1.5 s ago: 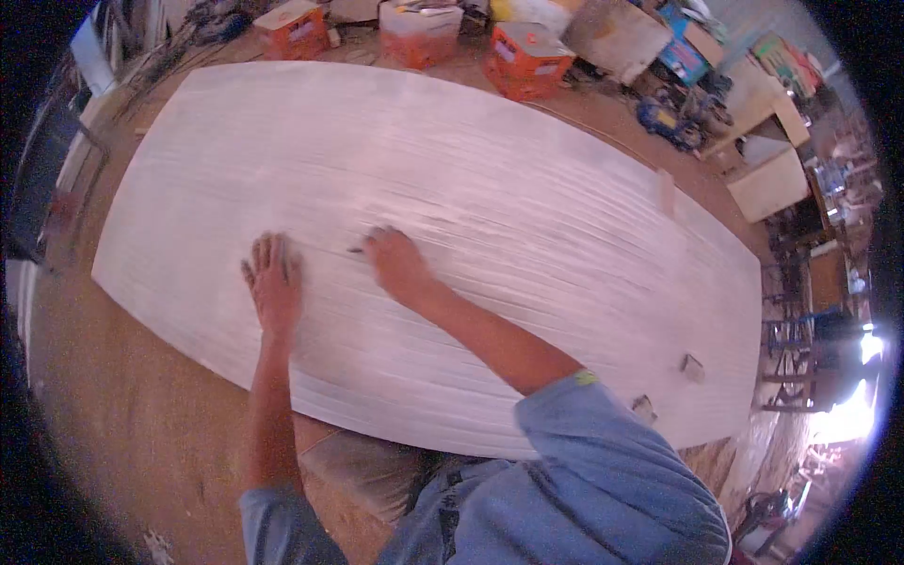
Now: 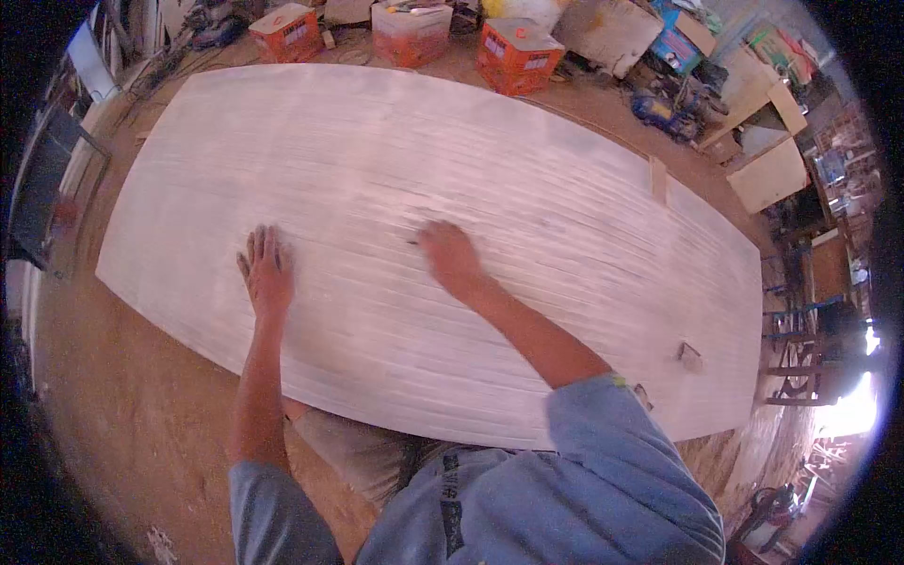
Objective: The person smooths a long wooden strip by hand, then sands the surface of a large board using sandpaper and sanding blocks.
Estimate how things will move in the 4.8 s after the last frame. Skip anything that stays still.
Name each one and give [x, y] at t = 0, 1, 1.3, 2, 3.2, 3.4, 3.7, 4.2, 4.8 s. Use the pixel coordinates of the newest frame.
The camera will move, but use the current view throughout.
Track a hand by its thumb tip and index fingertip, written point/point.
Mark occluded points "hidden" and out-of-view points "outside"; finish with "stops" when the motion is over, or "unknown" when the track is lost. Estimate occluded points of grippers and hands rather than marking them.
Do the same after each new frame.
folded dark sandpaper piece: [418, 240] [520, 265] [336, 215] [591, 275] [299, 185] [392, 209] [518, 243] [311, 187] [255, 178]
right hand: [430, 247]/[425, 238] [522, 271]/[512, 262] [341, 219]/[336, 209] [593, 286]/[593, 271] [311, 195]/[306, 182] [397, 215]/[395, 206] [519, 250]/[515, 238] [315, 191]/[315, 185] [259, 181]/[257, 174]

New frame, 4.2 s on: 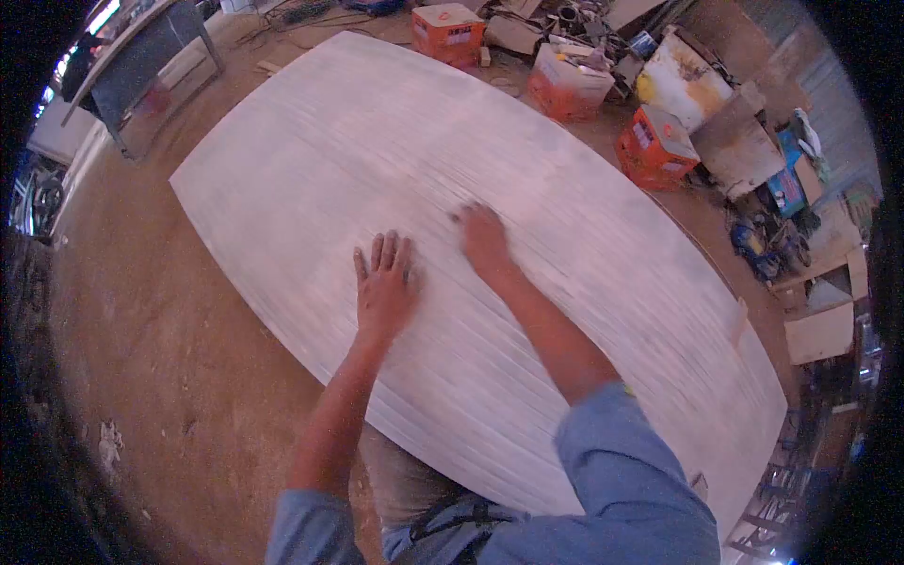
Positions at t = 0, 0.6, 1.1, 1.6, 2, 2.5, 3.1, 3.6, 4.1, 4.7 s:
folded dark sandpaper piece: [459, 218] [403, 180] [609, 346] [646, 377] [712, 436] [720, 443] [614, 352] [665, 404] [666, 404] [536, 294]
left hand: [415, 268]/[405, 238] [416, 270]/[403, 239] [413, 277]/[408, 246] [453, 309]/[447, 278] stops
right hand: [463, 224]/[463, 217] [406, 185]/[406, 176] [614, 359]/[606, 343] [646, 384]/[648, 373] [708, 438]/[709, 432] [719, 446]/[722, 439] [616, 363]/[614, 351] [664, 408]/[666, 401] [664, 413]/[664, 404] [544, 305]/[539, 295]

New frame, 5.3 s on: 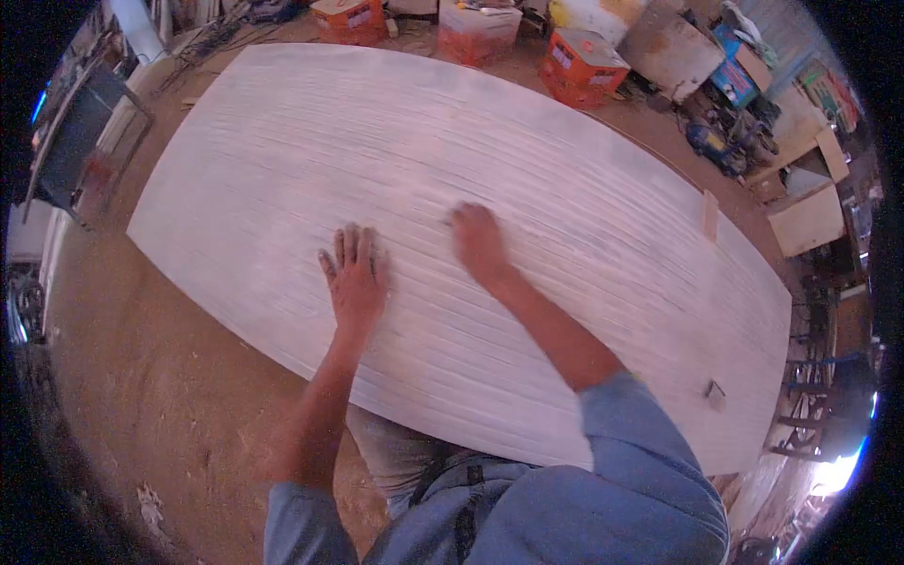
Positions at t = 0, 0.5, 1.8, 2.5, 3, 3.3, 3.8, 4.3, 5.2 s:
folded dark sandpaper piece: [452, 222] [622, 297] [323, 166] [679, 313] [655, 281] [679, 295] [644, 297] [619, 277] [676, 302]
left hand: [378, 257]/[364, 229] [378, 259]/[364, 231] [377, 258]/[361, 230] [401, 250]/[380, 224] [402, 247]/[383, 221] [396, 242]/[379, 219] [644, 289]/[631, 275] [614, 281]/[617, 278] [672, 304]/[677, 302]
right hand: [458, 230]/[450, 217] [626, 306]/[623, 292] [326, 178]/[324, 171] [677, 328]/[681, 313] [659, 289]/[655, 281] [681, 304]/[682, 292] [648, 342]/[658, 314] [740, 405]/[748, 402] [745, 397]/[752, 394]

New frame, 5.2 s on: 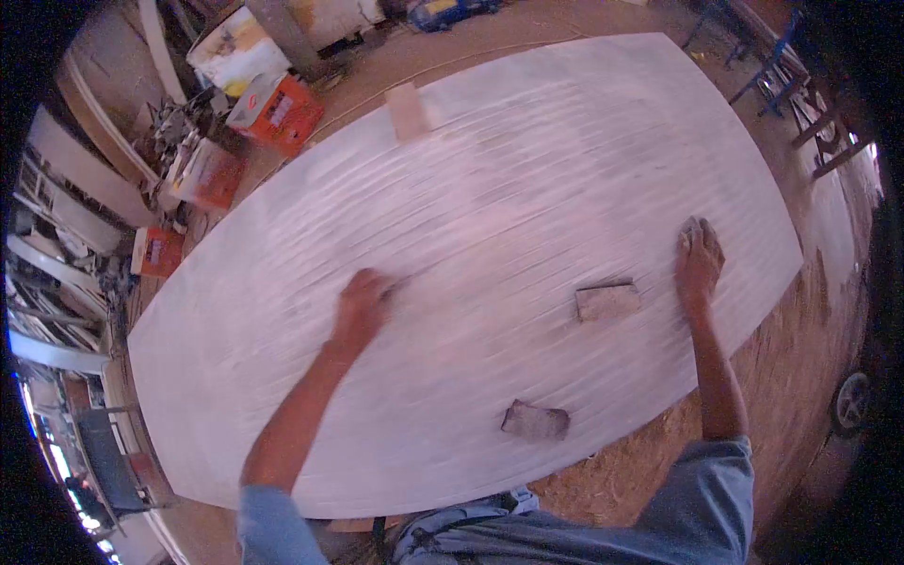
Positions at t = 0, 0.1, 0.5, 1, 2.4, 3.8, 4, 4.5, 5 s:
folded dark sandpaper piece: [394, 284] [493, 238] [346, 304] [447, 250] [466, 229] [467, 230] [309, 313] [529, 202] [553, 190]
left hand: [391, 292]/[397, 282] [486, 245]/[493, 235] [352, 313]/[351, 306] [430, 265]/[433, 251] [457, 238]/[463, 227] [453, 240]/[458, 234] [313, 317]/[317, 308] [516, 209]/[519, 203] [541, 198]/[547, 190]

